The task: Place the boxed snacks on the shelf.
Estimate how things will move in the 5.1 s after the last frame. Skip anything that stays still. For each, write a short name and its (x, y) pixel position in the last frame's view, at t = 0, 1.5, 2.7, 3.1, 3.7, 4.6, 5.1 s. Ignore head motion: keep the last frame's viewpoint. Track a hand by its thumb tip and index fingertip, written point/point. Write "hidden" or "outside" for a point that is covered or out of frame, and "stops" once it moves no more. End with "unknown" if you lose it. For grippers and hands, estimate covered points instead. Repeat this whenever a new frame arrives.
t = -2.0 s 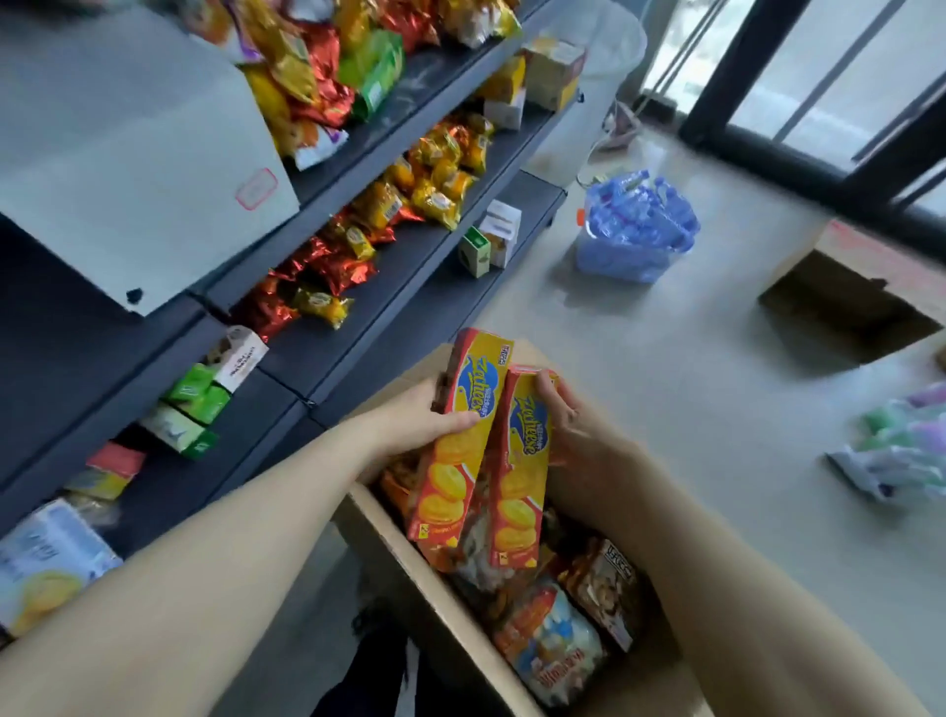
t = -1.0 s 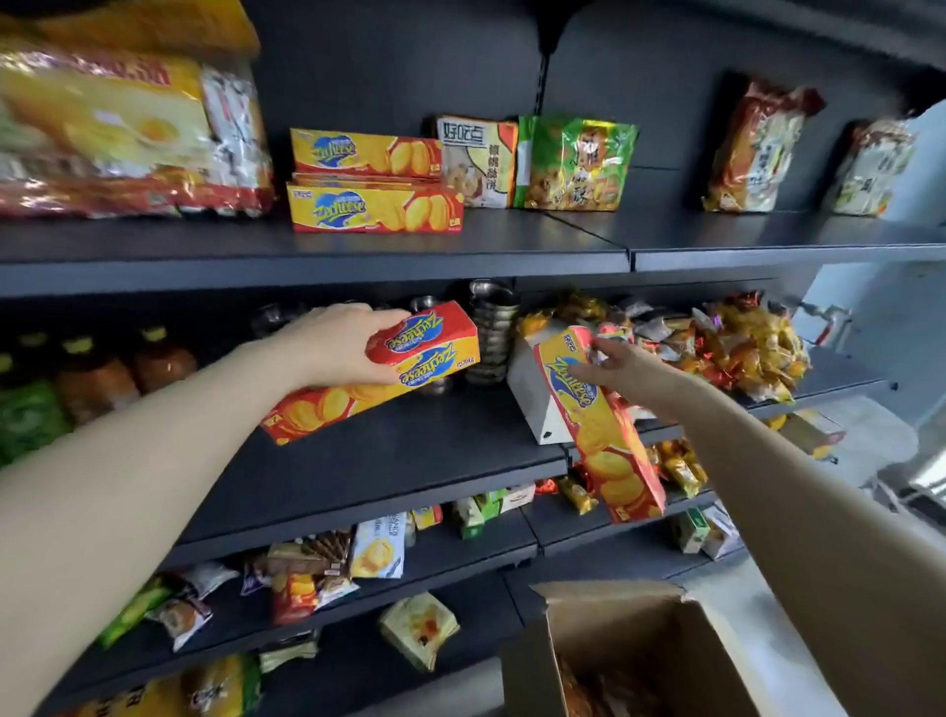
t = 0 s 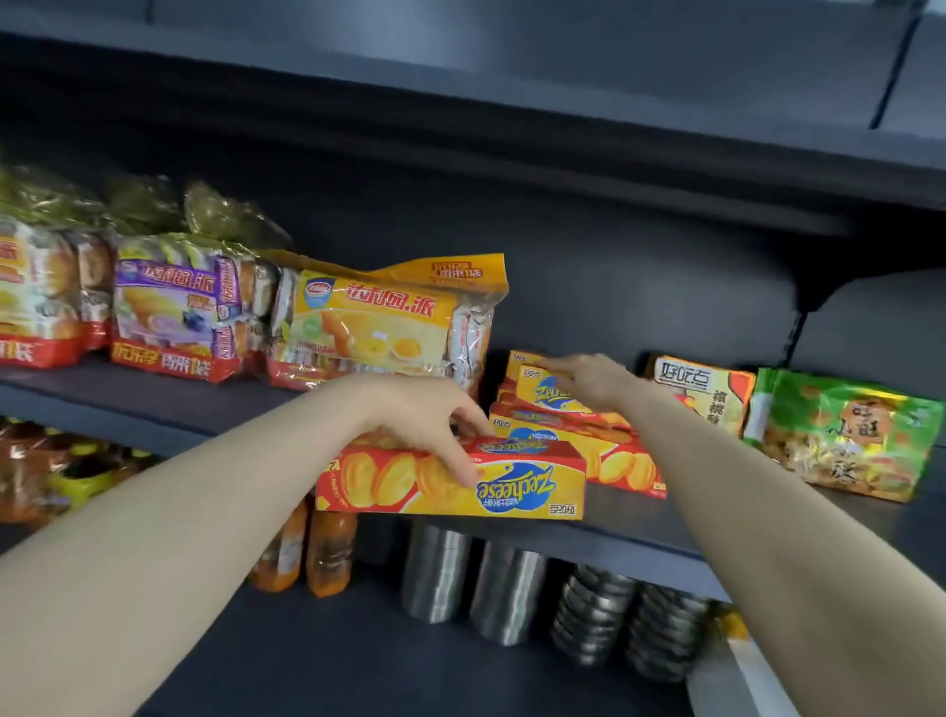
yellow and red Zecheese biscuit box: (449, 482) (587, 357) (581, 394) (578, 393) (583, 395) hidden hidden
yellow and red Zecheese biscuit box: (573, 395) (632, 374) (632, 374) (632, 374) hidden hidden hidden
left hand: (474, 471)/(491, 436) (556, 295)/(507, 238) (546, 405)/(534, 344) (536, 389)/(519, 333) (540, 389)/(550, 357) outside outside
right hand: (555, 376)/(535, 352) (648, 409)/(637, 376) (634, 406)/(651, 371) (636, 409)/(652, 385) (651, 409)/(666, 380) outside unknown

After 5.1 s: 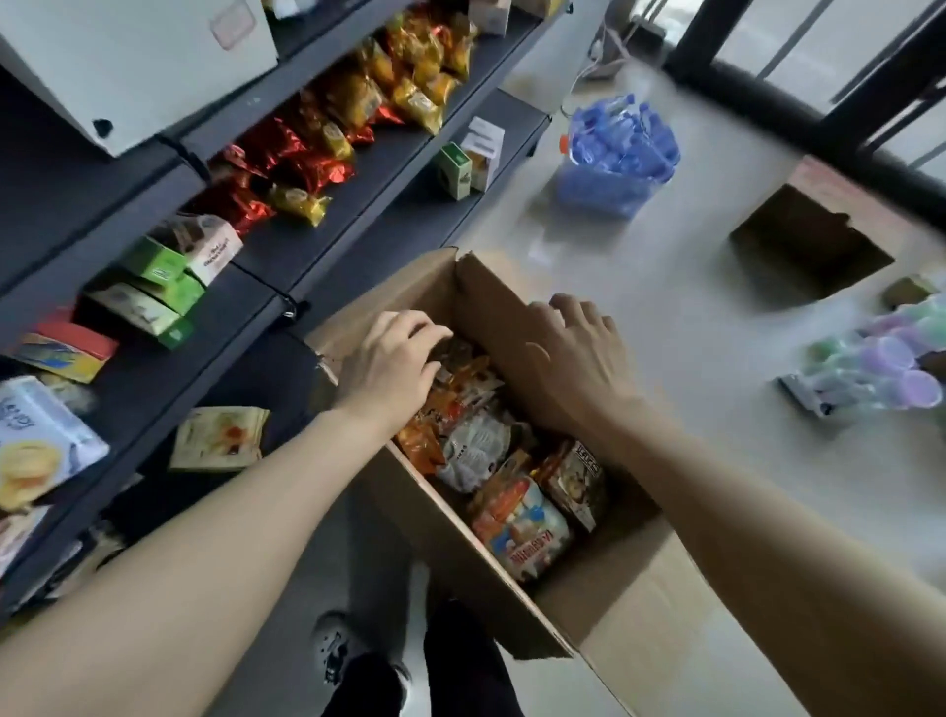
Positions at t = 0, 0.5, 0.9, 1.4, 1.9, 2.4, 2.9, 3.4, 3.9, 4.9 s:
yellow and red Zecheese biscuit box: hidden (503, 476) (503, 476) (503, 476) (481, 467) (473, 425) (418, 321) outside hidden hidden
orange-edged walnut cookie packet: (573, 480) (573, 480) (573, 480) (572, 471) (571, 469) (579, 470) (555, 342) (381, 130) hidden hidden
left hand: (435, 362)/(447, 330) (469, 434)/(474, 414) (494, 452)/(505, 434) (522, 460)/(540, 454) (473, 465)/(490, 442) (469, 410)/(446, 392) (383, 359)/(378, 357) outside unknown
right hand: (533, 344)/(536, 306) (550, 456)/(547, 436) (572, 486)/(571, 463) (559, 499)/(564, 456) (556, 477)/(550, 462) (582, 468)/(587, 448) (572, 330)/(587, 322) (415, 65)/(429, 51) unknown

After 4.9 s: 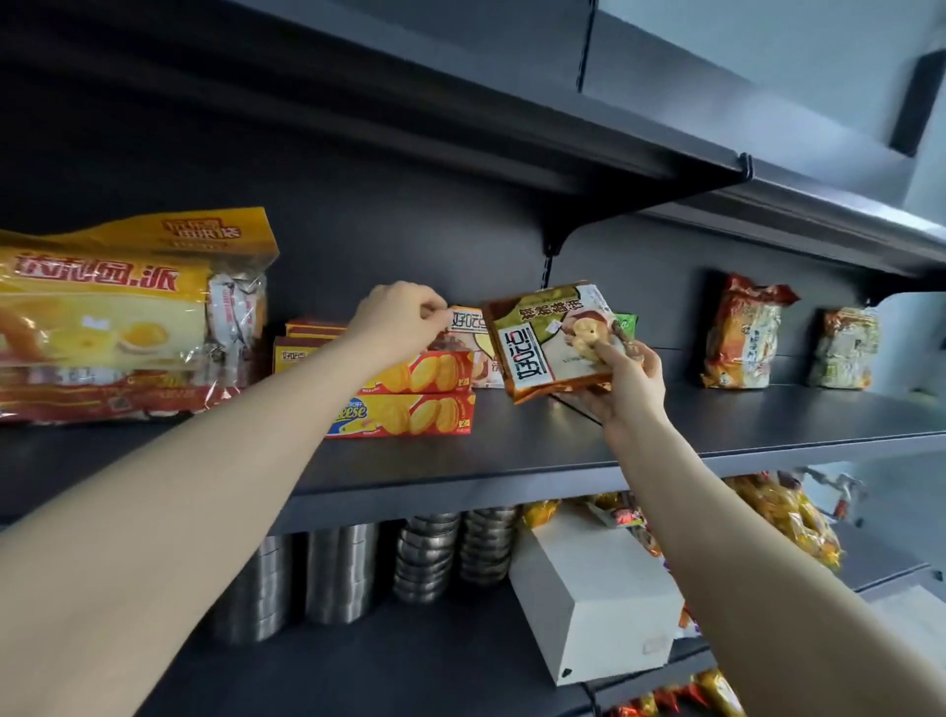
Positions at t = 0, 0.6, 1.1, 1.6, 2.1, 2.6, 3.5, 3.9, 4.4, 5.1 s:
orange-edged walnut cookie packet: (554, 342) (547, 360) (547, 367) (495, 360) stops
left hand: (446, 310)/(445, 313) (531, 338)/(551, 304) (457, 317)/(448, 328) (428, 331)/(427, 338) (462, 313)/(459, 298) (630, 432)/(632, 397) outside outside outside outside
right hand: (594, 344)/(616, 340) (593, 325)/(616, 279) (571, 342)/(574, 327) (536, 332)/(520, 312) (545, 330)/(547, 315) (714, 462)/(719, 428) outside outside outside outside

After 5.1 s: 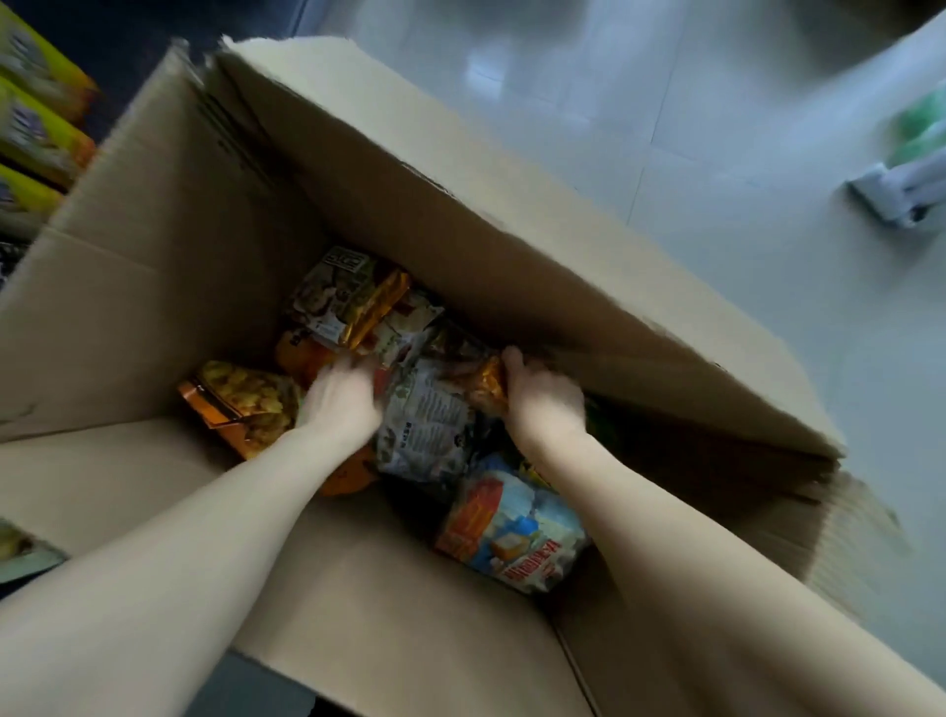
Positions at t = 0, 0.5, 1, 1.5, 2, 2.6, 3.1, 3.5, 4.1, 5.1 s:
orange-edged walnut cookie packet: (492, 381) (461, 386) (456, 399) (517, 459) outside hidden hidden hidden hidden hidden
orange-edged walnut cookie packet: (347, 296) (342, 294) (342, 300) (374, 394) hidden hidden hidden hidden hidden hidden
left hand: (383, 394)/(376, 356) (341, 304)/(287, 311) (364, 317)/(358, 321) (328, 428)/(308, 374) unknown
right hand: (516, 390)/(509, 353) (469, 371)/(498, 362) (470, 377)/(493, 353) (573, 445)/(585, 354) unknown

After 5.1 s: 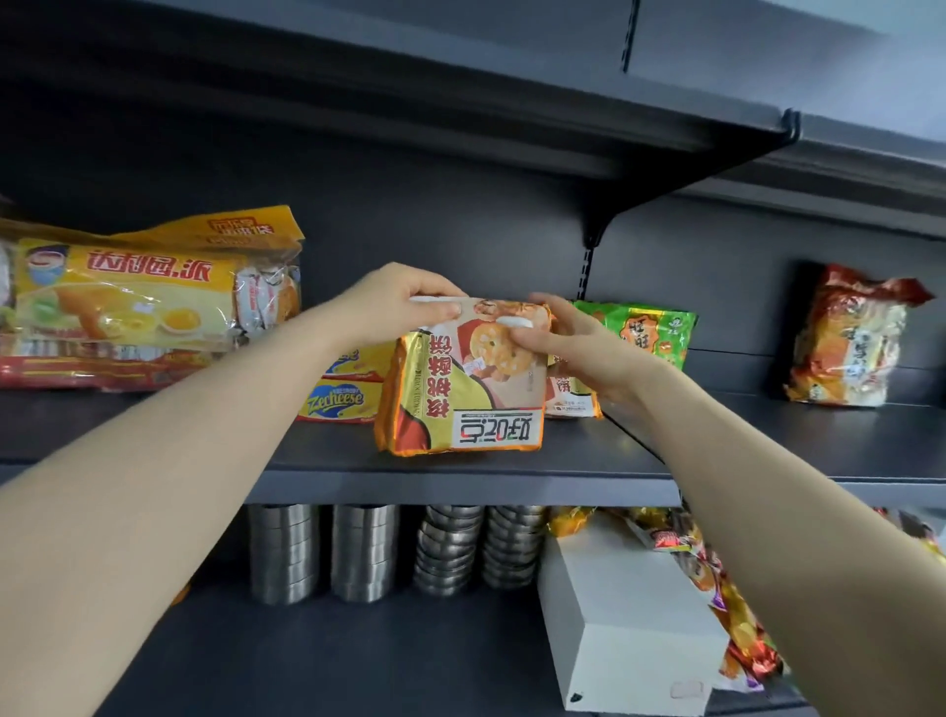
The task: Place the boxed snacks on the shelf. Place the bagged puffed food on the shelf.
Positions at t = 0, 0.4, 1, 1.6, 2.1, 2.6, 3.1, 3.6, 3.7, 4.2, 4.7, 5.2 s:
orange-edged walnut cookie packet: (469, 375) (531, 318) (520, 307) (583, 387) (564, 388) (553, 381) stops
left hand: (458, 307)/(471, 305) (447, 287)/(415, 257) (469, 332)/(469, 315) (438, 379)/(441, 310) (420, 404)/(417, 329) (412, 395)/(416, 329) (484, 409)/(486, 354) outside/(737, 689) outside outside outside outside
right hand: (512, 333)/(516, 308) (580, 305)/(584, 307) (547, 347)/(584, 308) (610, 355)/(615, 359) (611, 361)/(617, 366) (599, 352)/(613, 348) (605, 405)/(621, 373) outside outside outside outside outside

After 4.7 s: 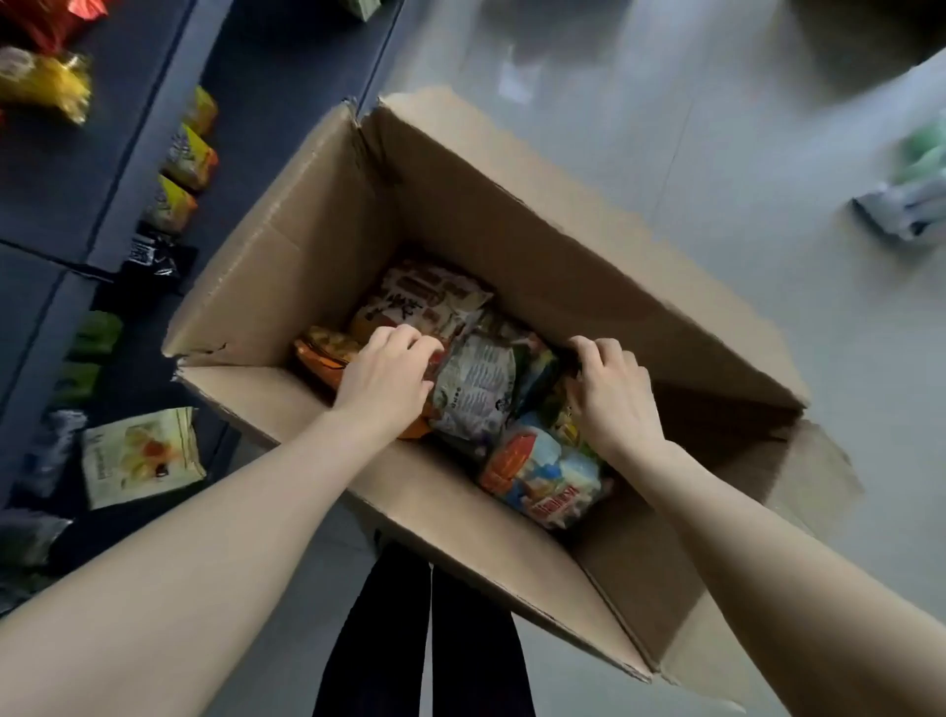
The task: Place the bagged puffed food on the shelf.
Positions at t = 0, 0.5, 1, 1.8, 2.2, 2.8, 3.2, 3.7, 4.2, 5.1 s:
orange puffed snack bag: (328, 359) (328, 359) (328, 359) (328, 359) (328, 359) (370, 387) (355, 375) outside hidden hidden
blue and red Daliyuan pie bag: (542, 473) (542, 473) (521, 458) (468, 402) (496, 375) (509, 384) (530, 352) hidden hidden hidden
left hand: (432, 378)/(438, 341) (447, 407)/(455, 379) (432, 406)/(441, 381) (452, 356)/(436, 368) (429, 354)/(421, 348) (361, 364)/(368, 370) (330, 336)/(335, 329) outside unknown
right hand: (572, 381)/(576, 339) (534, 461)/(549, 409) (522, 441)/(535, 388) (535, 414)/(507, 355) (523, 398)/(539, 371) (519, 388)/(545, 359) (549, 364)/(576, 319) (668, 92)/outside unknown

